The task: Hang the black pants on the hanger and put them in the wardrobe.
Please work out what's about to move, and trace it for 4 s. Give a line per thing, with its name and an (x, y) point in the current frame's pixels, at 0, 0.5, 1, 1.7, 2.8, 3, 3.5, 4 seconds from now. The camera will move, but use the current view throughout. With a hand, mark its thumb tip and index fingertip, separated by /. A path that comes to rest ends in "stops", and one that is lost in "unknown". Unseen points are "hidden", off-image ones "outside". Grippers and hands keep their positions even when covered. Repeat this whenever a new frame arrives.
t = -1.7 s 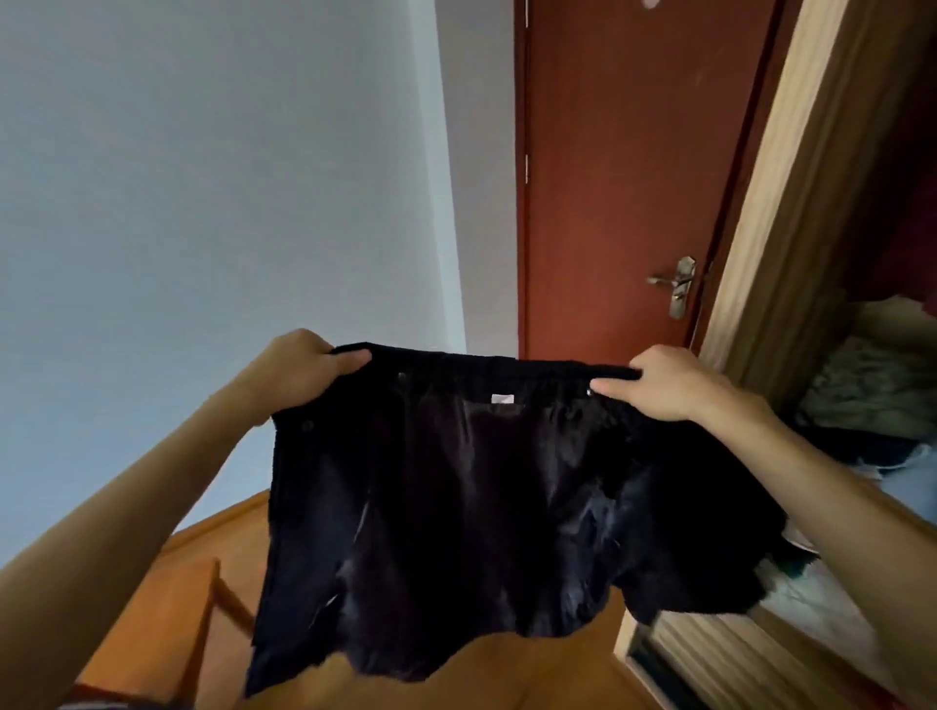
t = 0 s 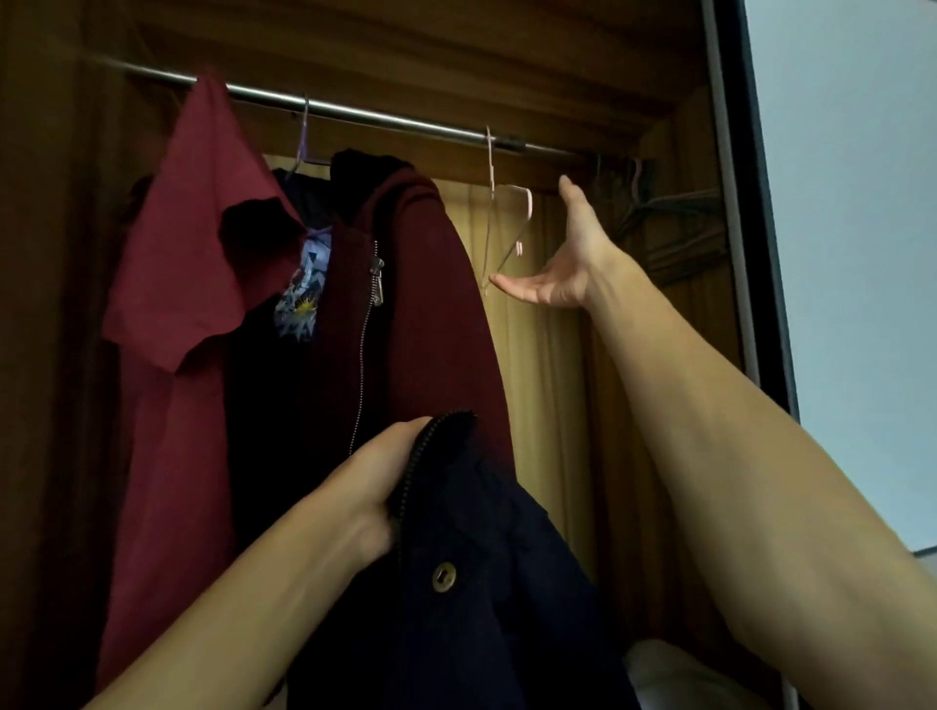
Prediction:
dark navy jacket-like garment: (476, 593) (478, 677) outside hidden hidden hidden hidden hidden
pink wire hanger: (505, 220) (490, 198) (536, 423) hidden hidden hidden hidden hidden
right hand: (554, 173)/(537, 247) (486, 198)/(492, 216) (516, 413)/(495, 383) unknown

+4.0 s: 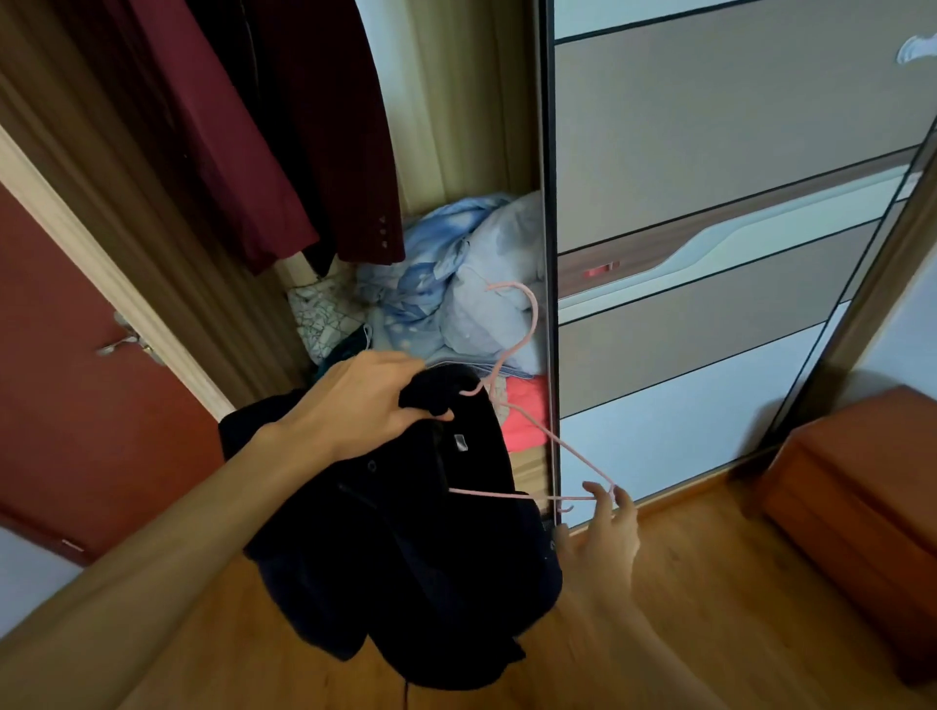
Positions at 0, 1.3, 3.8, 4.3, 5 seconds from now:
dark navy jacket-like garment: (410, 527) (378, 513) hidden hidden outside
pink wire hanger: (505, 439) (348, 424) hidden hidden outside
left hand: (456, 417)/(420, 403) (304, 440)/(294, 445) unknown
right hand: (550, 523)/(576, 486) (478, 374)/(491, 395) unknown

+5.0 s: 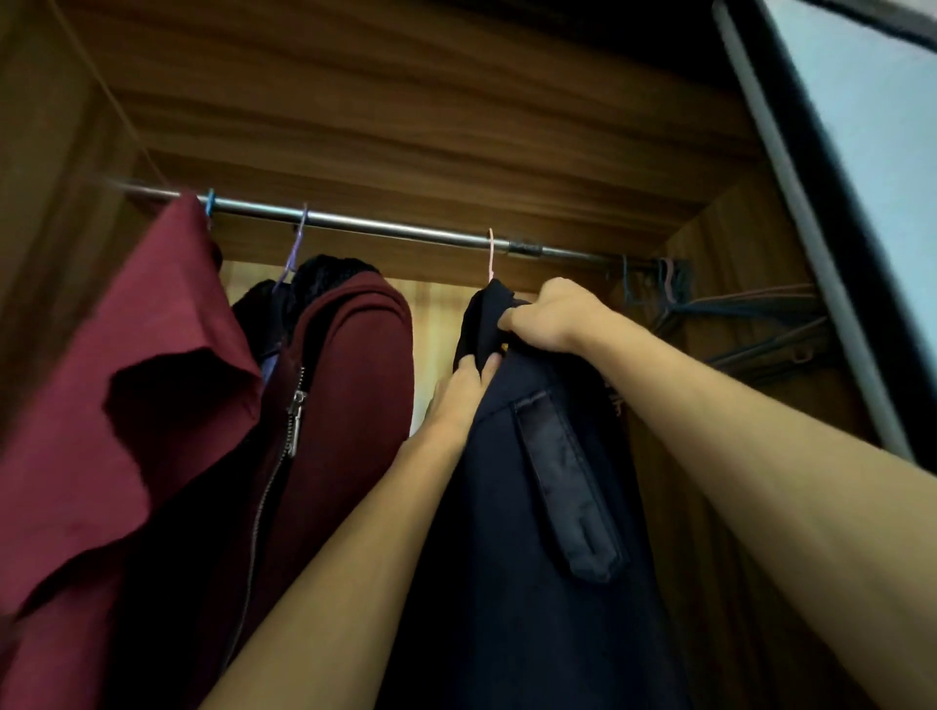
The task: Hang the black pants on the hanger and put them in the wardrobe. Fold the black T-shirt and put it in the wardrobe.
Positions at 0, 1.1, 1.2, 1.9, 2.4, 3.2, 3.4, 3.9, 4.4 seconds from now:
dark navy jacket-like garment: (534, 520) outside outside hidden hidden hidden hidden hidden hidden

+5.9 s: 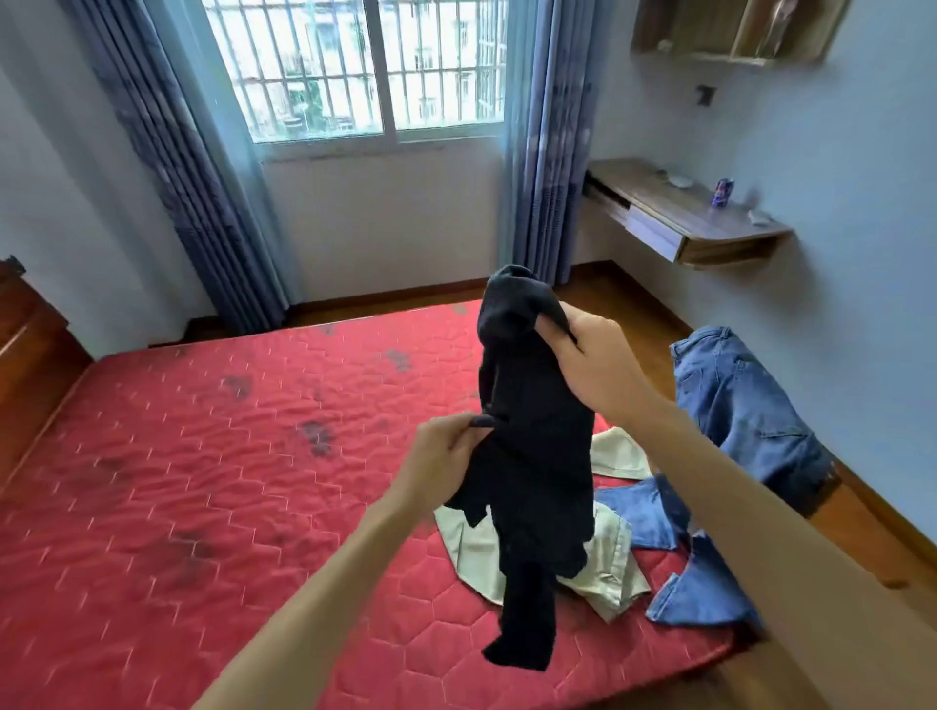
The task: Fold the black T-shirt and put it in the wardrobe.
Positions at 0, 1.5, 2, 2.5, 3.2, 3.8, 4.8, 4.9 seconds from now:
black long-sleeved T-shirt: (530, 439) (134, 341) (92, 364) (36, 316) (153, 535) (219, 672) (180, 592) (165, 596)
left hand: (477, 430)/(493, 443) outside outside outside (18, 655)/(5, 633) outside (124, 585)/(122, 586) (113, 585)/(126, 592)
right hand: (538, 319)/(525, 324) (230, 237)/(242, 249) (293, 294)/(290, 301) (219, 211)/(192, 191) (299, 570)/(269, 550) outside (130, 553)/(153, 543) (119, 559)/(129, 559)

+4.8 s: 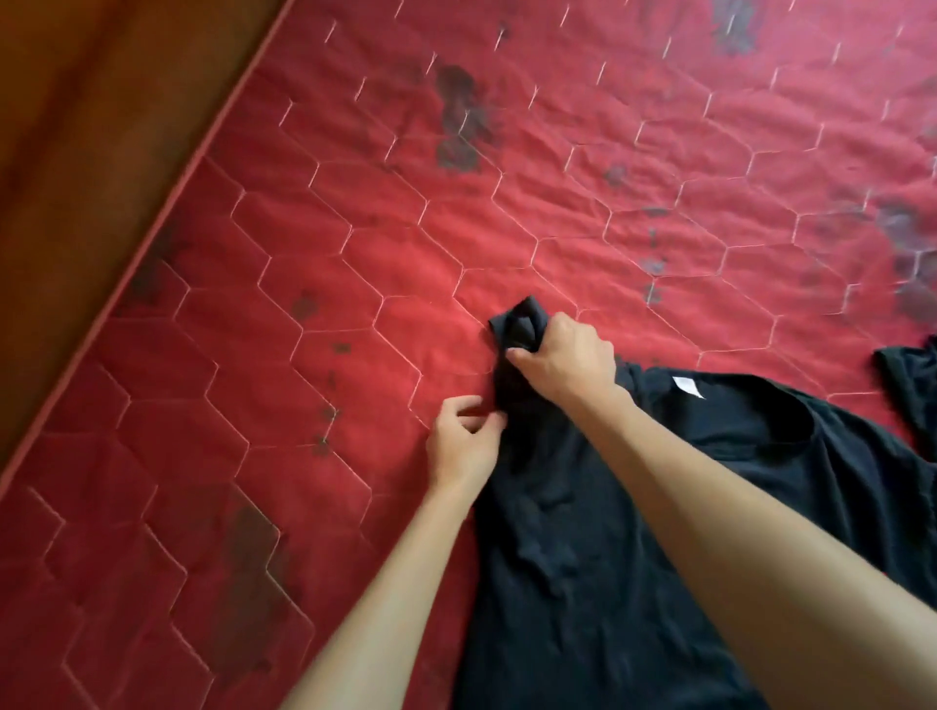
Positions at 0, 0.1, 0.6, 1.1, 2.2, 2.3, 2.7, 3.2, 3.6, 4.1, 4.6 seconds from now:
black long-sleeved T-shirt: (659, 556) (641, 562) (603, 609) (752, 663) (756, 627) (756, 627) (841, 633) outside outside outside outside
left hand: (499, 410)/(487, 403) (487, 406)/(499, 425) (360, 423)/(340, 427) (495, 547)/(531, 540) (760, 609)/(763, 594) (794, 608)/(797, 590) outside outside outside outside outside
right hand: (516, 347)/(551, 341) (496, 348)/(508, 355) (354, 319)/(303, 287) (887, 456)/(846, 434) outside outside outside outside outside outside outside

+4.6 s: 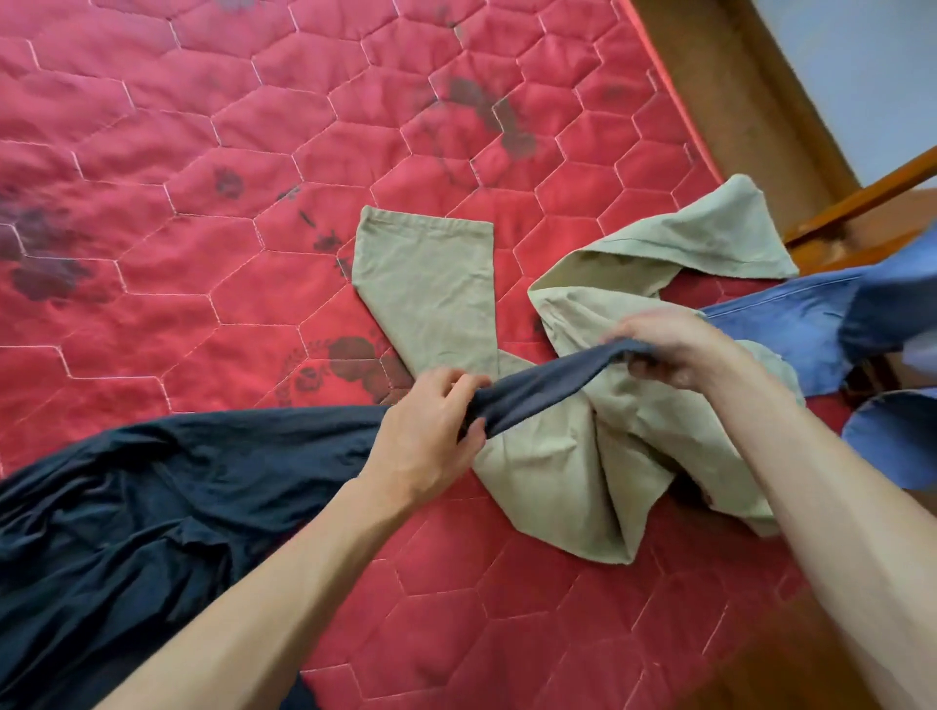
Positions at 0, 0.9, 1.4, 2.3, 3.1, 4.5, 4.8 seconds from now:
black long-sleeved T-shirt: (146, 556) (19, 671) outside outside outside outside outside
left hand: (480, 423)/(483, 386) (511, 374)/(510, 396) (22, 553)/(104, 546) outside outside outside outside
right hand: (607, 346)/(613, 339) (569, 398)/(533, 363) (2, 630)/outside (64, 530)/(43, 518) outside outside outside

